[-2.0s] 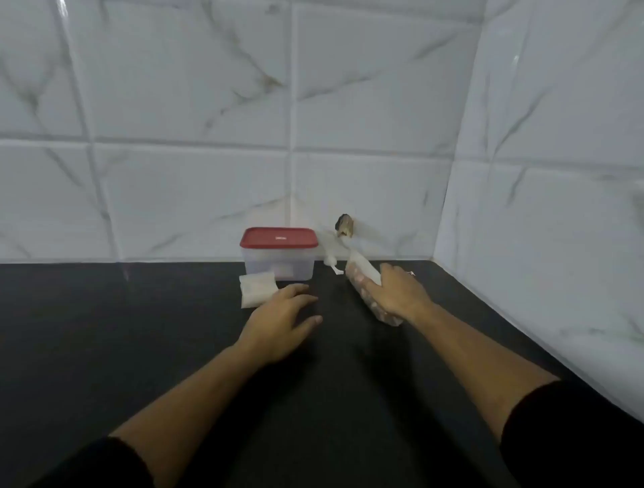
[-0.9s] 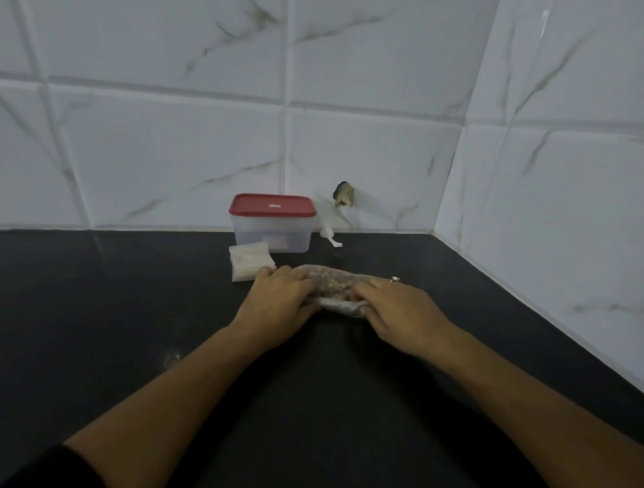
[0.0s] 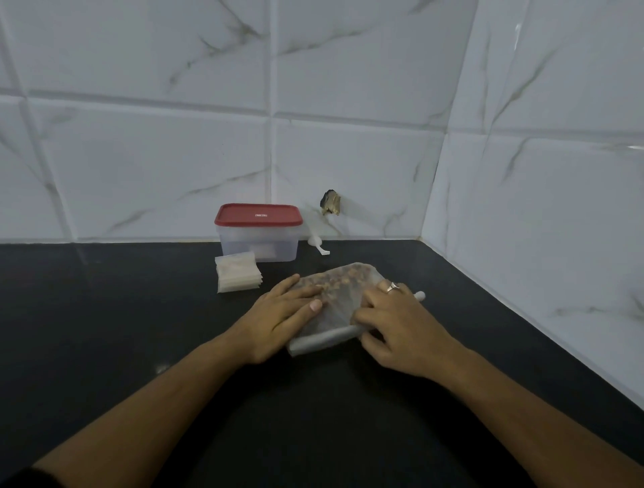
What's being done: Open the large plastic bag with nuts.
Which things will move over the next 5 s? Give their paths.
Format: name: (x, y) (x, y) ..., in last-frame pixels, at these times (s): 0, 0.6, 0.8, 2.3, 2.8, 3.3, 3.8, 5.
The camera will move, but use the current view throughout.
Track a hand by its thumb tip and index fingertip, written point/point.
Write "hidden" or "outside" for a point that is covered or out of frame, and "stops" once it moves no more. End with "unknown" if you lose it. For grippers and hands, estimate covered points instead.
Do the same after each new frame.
large zip bag of nuts: (338, 305) (353, 319) (359, 332) (337, 273) (329, 255) (335, 254) (323, 279) (313, 279)
left hand: (318, 303)/(329, 296) (324, 317)/(329, 298) (327, 326)/(331, 297) (307, 195)/(316, 205) (270, 180)/(282, 194) (289, 177)/(299, 181) (267, 200)/(270, 186) (229, 218)/(239, 213)
right hand: (363, 332)/(360, 333) (404, 365)/(388, 363) (417, 381)/(413, 381) (310, 207)/(310, 204) (367, 185)/(363, 182) (365, 177)/(360, 175) (373, 199)/(366, 195) (378, 211)/(371, 207)

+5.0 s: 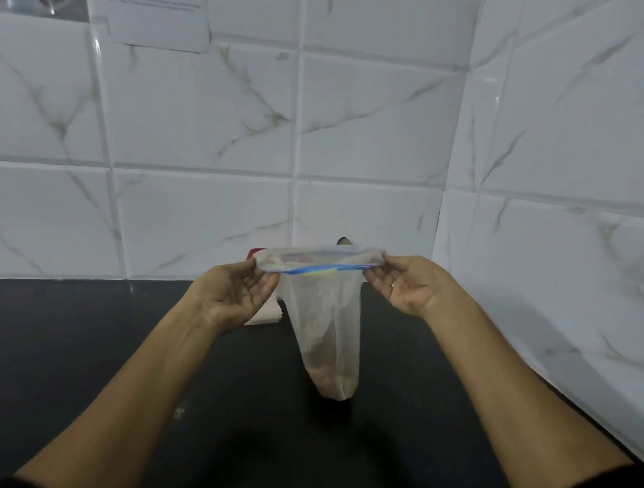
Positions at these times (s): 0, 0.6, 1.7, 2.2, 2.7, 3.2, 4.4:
large zip bag of nuts: (324, 314) (322, 325) (328, 330) (334, 352) (334, 340) (325, 319) (319, 340)
left hand: (261, 264)/(269, 260) (277, 267)/(274, 280) (269, 296)/(283, 291) (320, 294)/(310, 275) (303, 285)/(307, 295) (264, 295)/(274, 285) (301, 290)/(297, 298)
right hand: (377, 259)/(371, 257) (371, 271)/(375, 272) (374, 276)/(367, 274) (335, 301)/(340, 301) (368, 305)/(372, 298) (389, 305)/(378, 294) (390, 294)/(397, 315)

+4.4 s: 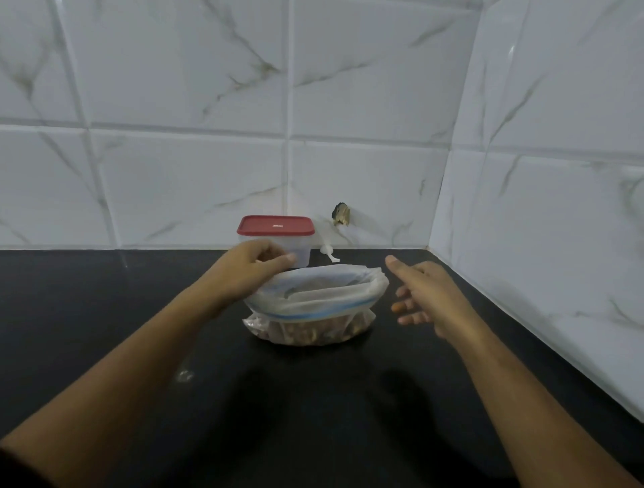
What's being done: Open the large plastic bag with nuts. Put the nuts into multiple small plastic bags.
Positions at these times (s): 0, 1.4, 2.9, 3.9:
large zip bag of nuts: (313, 307) (336, 320) (326, 323) (330, 317)
left hand: (293, 256)/(290, 264) (320, 257)/(315, 268) (314, 304)/(307, 323) (312, 270)/(301, 296)
right hand: (388, 259)/(395, 281) (341, 267)/(339, 269) (346, 312)/(346, 317) (356, 280)/(366, 303)

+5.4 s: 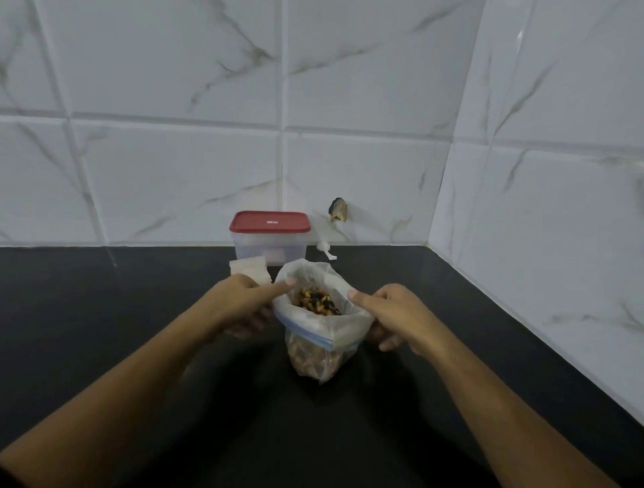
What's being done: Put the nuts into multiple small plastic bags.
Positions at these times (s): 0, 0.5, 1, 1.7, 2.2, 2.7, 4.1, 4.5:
large zip bag of nuts: (321, 319) (315, 320) (316, 305) (320, 325) (317, 321) (317, 321) (316, 326) (314, 318)
left hand: (291, 283)/(278, 307) (301, 291)/(283, 323) (294, 299)/(299, 306) (287, 295)/(302, 321) (289, 279)/(287, 281) (291, 270)/(300, 280) (291, 280)/(281, 300) (295, 299)/(292, 312)
right hand: (350, 294)/(362, 314) (333, 308)/(335, 320) (344, 312)/(338, 306) (349, 306)/(335, 316) (336, 283)/(336, 286) (332, 277)/(330, 285) (328, 283)/(343, 299) (328, 299)/(335, 311)

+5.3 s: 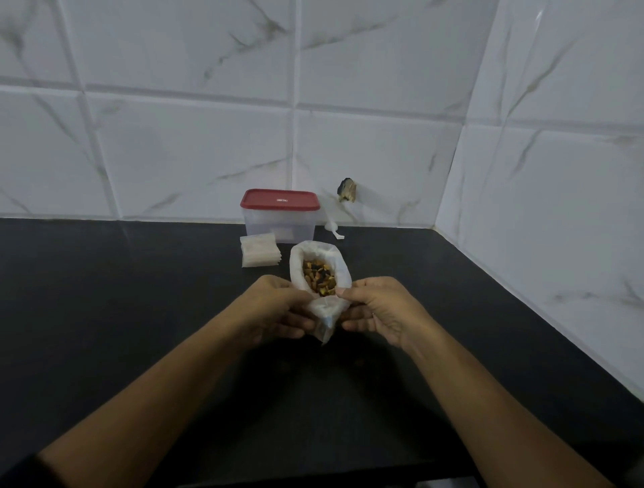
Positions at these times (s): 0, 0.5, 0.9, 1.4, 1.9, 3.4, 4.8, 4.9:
large zip bag of nuts: (320, 288) (317, 277) (322, 280) (322, 284) (323, 275) (323, 293) stops
left hand: (315, 295)/(314, 301) (296, 294)/(296, 288) (308, 285)/(306, 284) (311, 301)/(309, 296) (312, 300)/(312, 288) (309, 246)/(307, 250) (307, 245)/(313, 252) (307, 245)/(313, 253)
right hand: (339, 293)/(338, 297) (344, 295)/(337, 289) (350, 277)/(348, 280) (348, 293)/(349, 297) (352, 290)/(343, 286) (337, 248)/(336, 252) (338, 250)/(338, 258) (340, 249)/(338, 260)

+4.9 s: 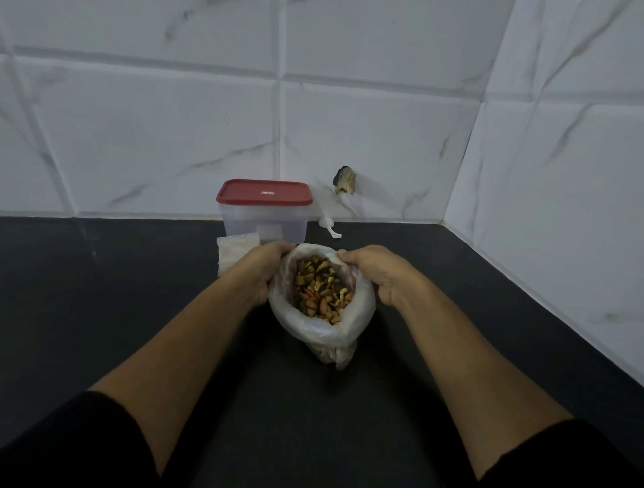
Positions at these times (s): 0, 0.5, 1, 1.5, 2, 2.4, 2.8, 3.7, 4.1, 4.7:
large zip bag of nuts: (322, 302) (333, 307) (330, 301) (328, 297) (339, 293) (345, 298) (326, 301) stops
stack of small plastic bags: (235, 252) (235, 252) (235, 252) (235, 252) (235, 252) (235, 252) (235, 252) (237, 267) (245, 335) (253, 370)
left hand: (297, 249)/(305, 259) (307, 269)/(294, 275) (299, 276)/(297, 276) (289, 273)/(298, 267) (306, 293)/(308, 262) (303, 266)/(307, 252) (210, 248)/(214, 243) (169, 232)/(188, 237) (174, 230)/(192, 240) (185, 230)/(202, 237)
right hand: (337, 254)/(335, 266) (353, 278)/(361, 286) (358, 274)/(356, 275) (361, 271)/(353, 266) (381, 278)/(368, 263) (365, 254)/(365, 257) (283, 244)/(277, 242) (244, 265)/(233, 250) (248, 333)/(231, 301) (248, 342)/(244, 333)

